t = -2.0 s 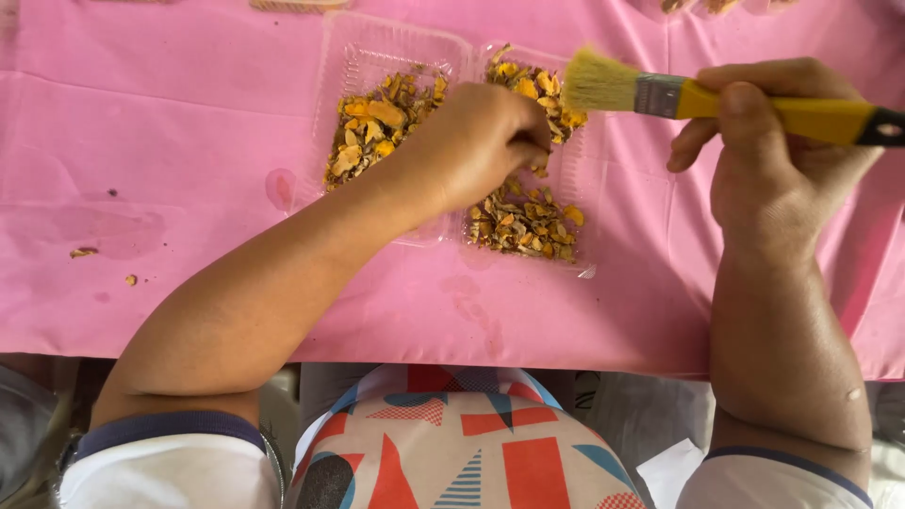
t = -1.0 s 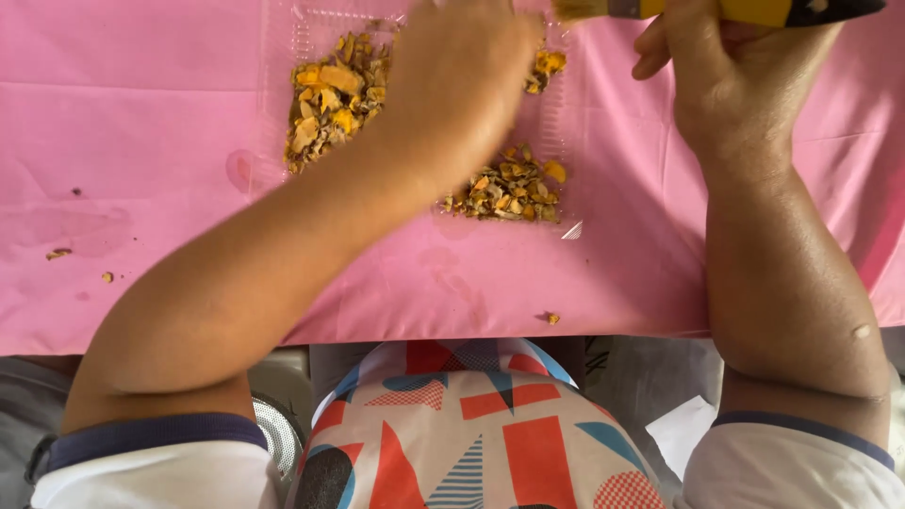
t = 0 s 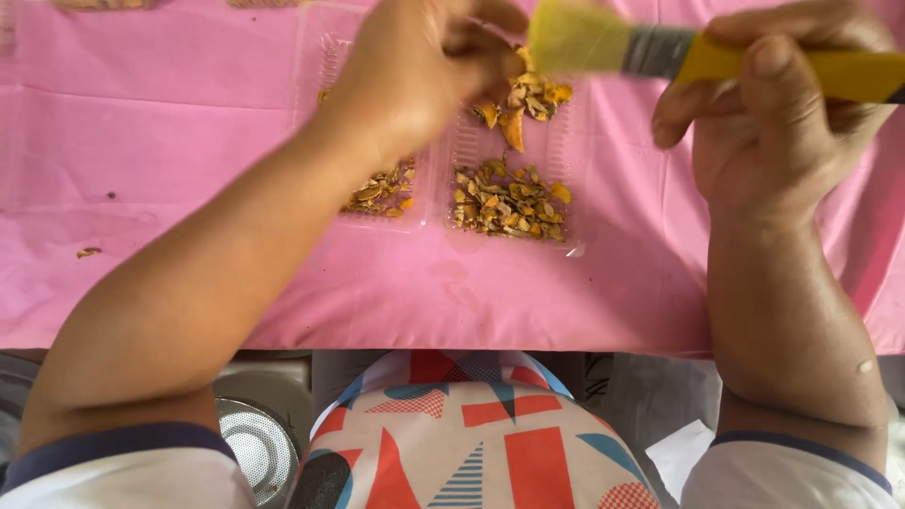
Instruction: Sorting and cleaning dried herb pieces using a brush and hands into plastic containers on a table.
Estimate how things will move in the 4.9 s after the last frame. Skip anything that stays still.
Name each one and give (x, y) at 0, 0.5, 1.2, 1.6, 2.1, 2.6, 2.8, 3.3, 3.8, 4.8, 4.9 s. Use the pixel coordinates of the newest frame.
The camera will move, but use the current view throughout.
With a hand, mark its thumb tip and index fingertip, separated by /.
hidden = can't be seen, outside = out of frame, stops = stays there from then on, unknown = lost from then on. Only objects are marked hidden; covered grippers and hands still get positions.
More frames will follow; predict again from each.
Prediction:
yellow-handled paintbrush: (728, 61) (743, 11) (713, 25) (712, 27) (710, 26) (715, 30) (723, 31) (701, 117) (707, 73) (706, 96) (664, 107)
pinch of dried herb pieces: hidden hidden hidden hidden hidden hidden (502, 159) (498, 121) (501, 82) (498, 80) (490, 76)
left hand: (524, 75)/(534, 43) (499, 54)/(508, 49) (483, 208)/(491, 218) (455, 196)/(466, 217) (455, 201)/(465, 217) (447, 193)/(468, 194) (494, 171)/(490, 177) (491, 133)/(500, 110) (494, 83)/(502, 65) (500, 98)/(514, 69) (497, 104)/(519, 64)
right hand: (755, 42)/(741, 46) outside/(741, 15) outside/(707, 7) outside/(701, 11) outside/(706, 14) (695, 1)/(679, 14) (699, 2)/(684, 16) (655, 99)/(636, 102) (692, 59)/(670, 63) (684, 78)/(663, 74) (639, 87)/(626, 87)

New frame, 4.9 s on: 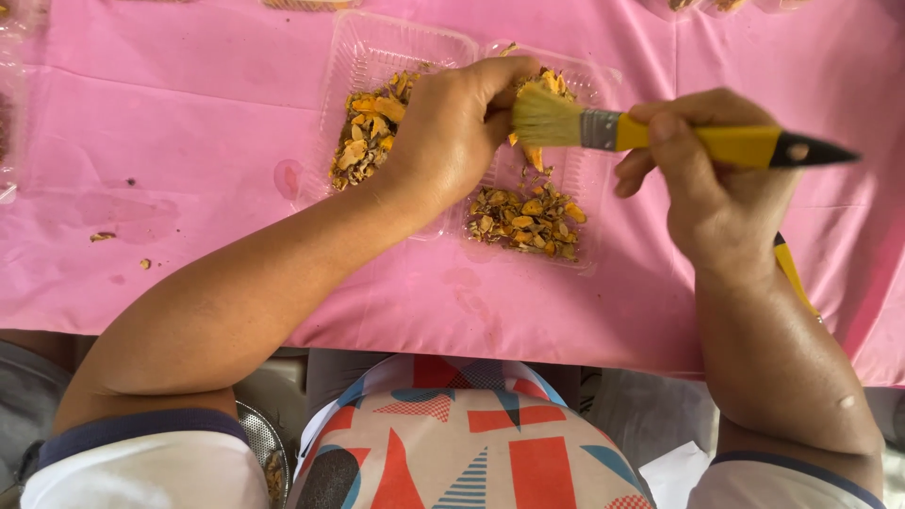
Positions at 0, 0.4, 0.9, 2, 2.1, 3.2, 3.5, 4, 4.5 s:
yellow-handled paintbrush: (686, 139) (723, 112) (691, 135) (751, 68) (747, 68) (715, 149) (712, 146) (762, 73) (765, 70)
pinch of dried herb pieces: (518, 96) (527, 107) (525, 62) hidden hidden hidden hidden hidden hidden
pinch of dried herb pieces: hidden hidden hidden hidden hidden (519, 101) (529, 125) (549, 82) hidden
left hand: (521, 122)/(547, 86) (533, 126)/(530, 7) (529, 60)/(509, 16) (495, 222)/(503, 236) (496, 224)/(512, 240) (510, 108)/(508, 62) (523, 131)/(518, 76) (538, 87)/(551, 42) (525, 76)/(532, 88)
right hand: (664, 118)/(650, 117) (698, 89)/(680, 94) (673, 112)/(659, 118) (759, 39)/(741, 83) (751, 44)/(739, 62) (686, 130)/(666, 129) (677, 125)/(667, 135) (745, 46)/(729, 61) (743, 35)/(726, 68)

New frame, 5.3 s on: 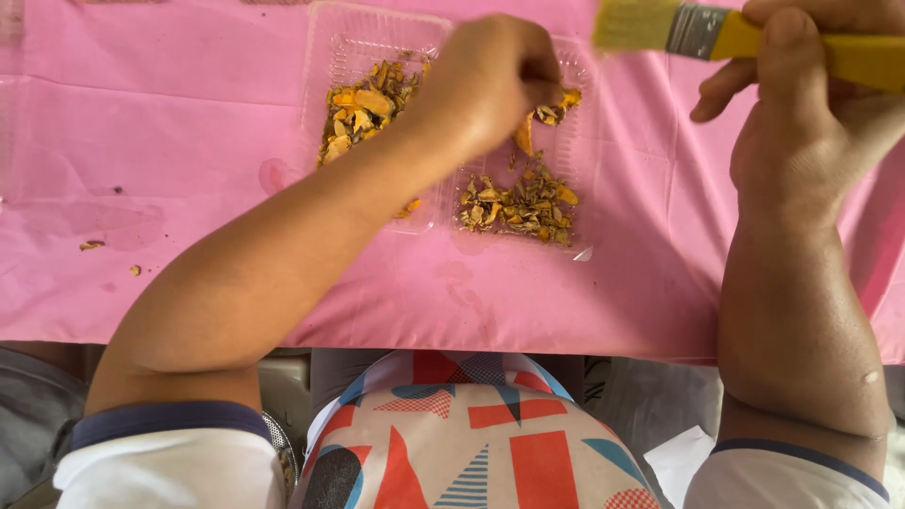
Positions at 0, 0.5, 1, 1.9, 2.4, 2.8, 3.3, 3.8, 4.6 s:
yellow-handled paintbrush: (792, 45) (709, 83) (739, 62) (731, 61) (739, 97) (726, 117) (691, 113) (728, 98) (737, 111)
pinch of dried herb pieces: hidden hidden hidden hidden (519, 163) (513, 123) (513, 120) (512, 115) hidden
left hand: (549, 93)/(555, 96) (524, 73)/(512, 74) (436, 22)/(471, 46) (454, 223)/(472, 226) (504, 168)/(522, 155) (503, 136)/(510, 113) (505, 126)/(501, 101) (505, 125)/(502, 99) (494, 109)/outside
right hand: (788, 16)/(772, 23) (697, 49)/(684, 66) (715, 32)/(698, 43) (713, 33)/(690, 43) (717, 64)/(697, 70) (690, 96)/(665, 96) (669, 98)/(644, 97) (713, 76)/(695, 83) (703, 90)/(682, 91)

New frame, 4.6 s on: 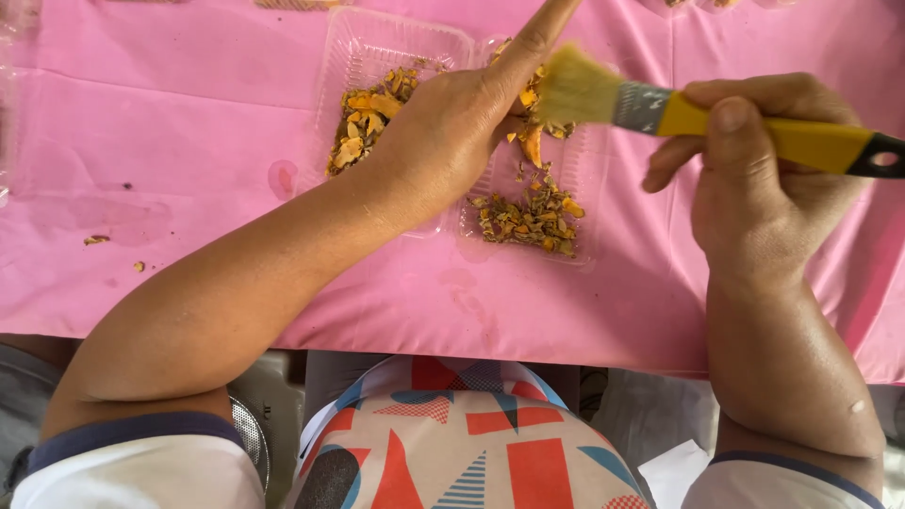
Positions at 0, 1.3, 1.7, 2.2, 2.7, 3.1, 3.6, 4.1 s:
yellow-handled paintbrush: (742, 129) (736, 90) (733, 92) (732, 94) (733, 96) (734, 137) (735, 124) (723, 116)
left hand: (504, 119)/outside (508, 224)/(523, 239) (499, 221)/(505, 232) (516, 217)/(522, 230) (480, 212)/(509, 218) (518, 155)/(528, 134) (520, 163)/(538, 140) (519, 151)/(527, 121)
right hand: (711, 107)/(689, 108) (706, 59)/(687, 102) (704, 59)/(687, 105) (705, 66)/(683, 102) (704, 68)/(681, 83) (707, 112)/(686, 107) (710, 106)/(690, 109) (697, 106)/(679, 112)

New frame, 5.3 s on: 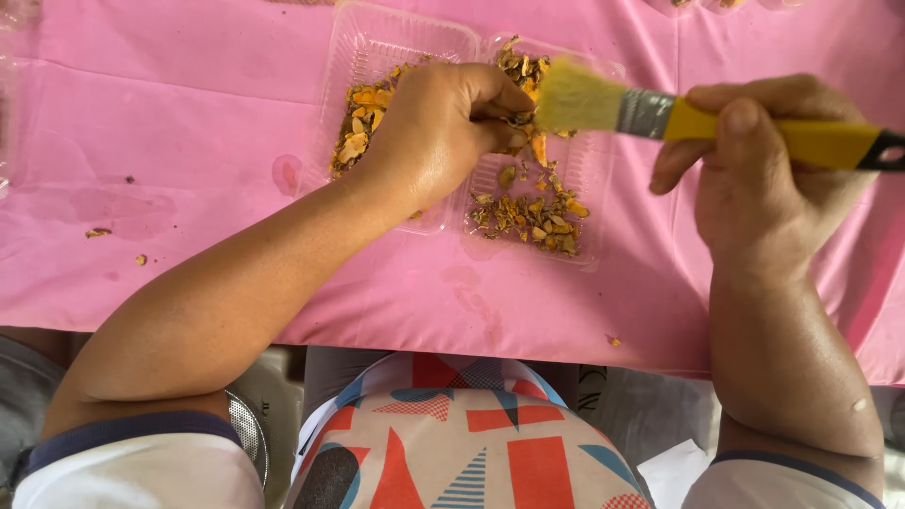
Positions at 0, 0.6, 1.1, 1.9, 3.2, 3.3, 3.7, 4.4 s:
yellow-handled paintbrush: (742, 130) (727, 130) (667, 124) (732, 86) (678, 109) (676, 109) (677, 108) (712, 109)
pinch of dried herb pieces: (523, 127) (515, 98) (519, 93) hidden hidden hidden hidden hidden
left hand: (514, 142)/(534, 120) (517, 112)/(521, 80) (522, 99)/(529, 68) (486, 71)/(497, 81) (537, 205)/(555, 173) (540, 226)/(553, 224) (530, 224)/(543, 248) (516, 197)/(522, 208)
right hand: (721, 118)/(693, 114) (707, 113)/(692, 112) (643, 108)/(631, 112) (708, 60)/(695, 70) (655, 91)/(646, 109) (655, 90)/(646, 108) (653, 92)/(645, 105) (679, 91)/(670, 97)

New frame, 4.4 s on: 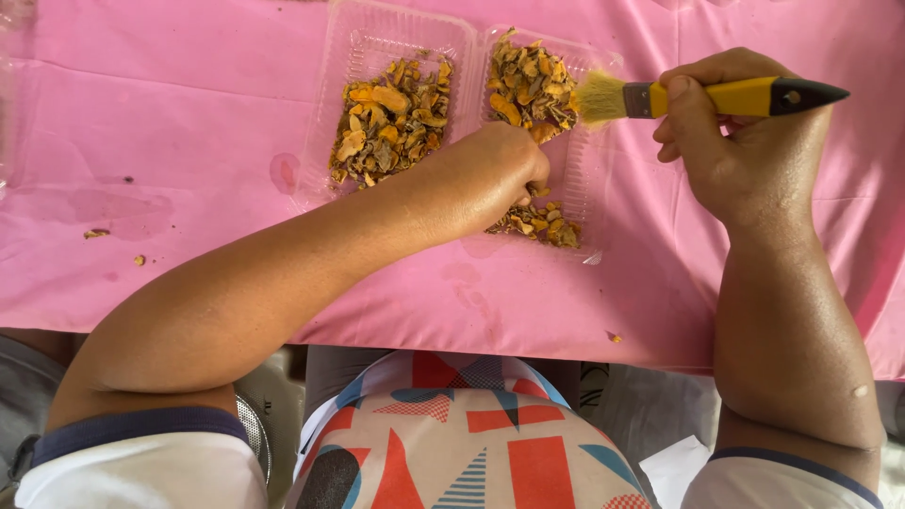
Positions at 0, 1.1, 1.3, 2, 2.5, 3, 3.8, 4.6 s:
yellow-handled paintbrush: (711, 99) (722, 135) (689, 142) (781, 89) (698, 119) (771, 67) (711, 79) (690, 79)
pinch of dried herb pieces: (537, 189) (511, 98) (512, 109) (507, 137) hidden hidden hidden hidden
left hand: (514, 192)/(521, 203) (508, 96)/(510, 78) (515, 103)/(514, 84) (512, 139)/(522, 136) (496, 148)/(515, 155) (524, 87)/(531, 70) (467, 200)/(478, 213) (587, 333)/(583, 367)
right hand: (678, 81)/(669, 87) (688, 130)/(664, 121) (661, 126)/(649, 128) (763, 62)/(740, 80) (672, 94)/(666, 105) (743, 32)/(732, 56) (690, 59)/(681, 73) (667, 53)/(658, 94)

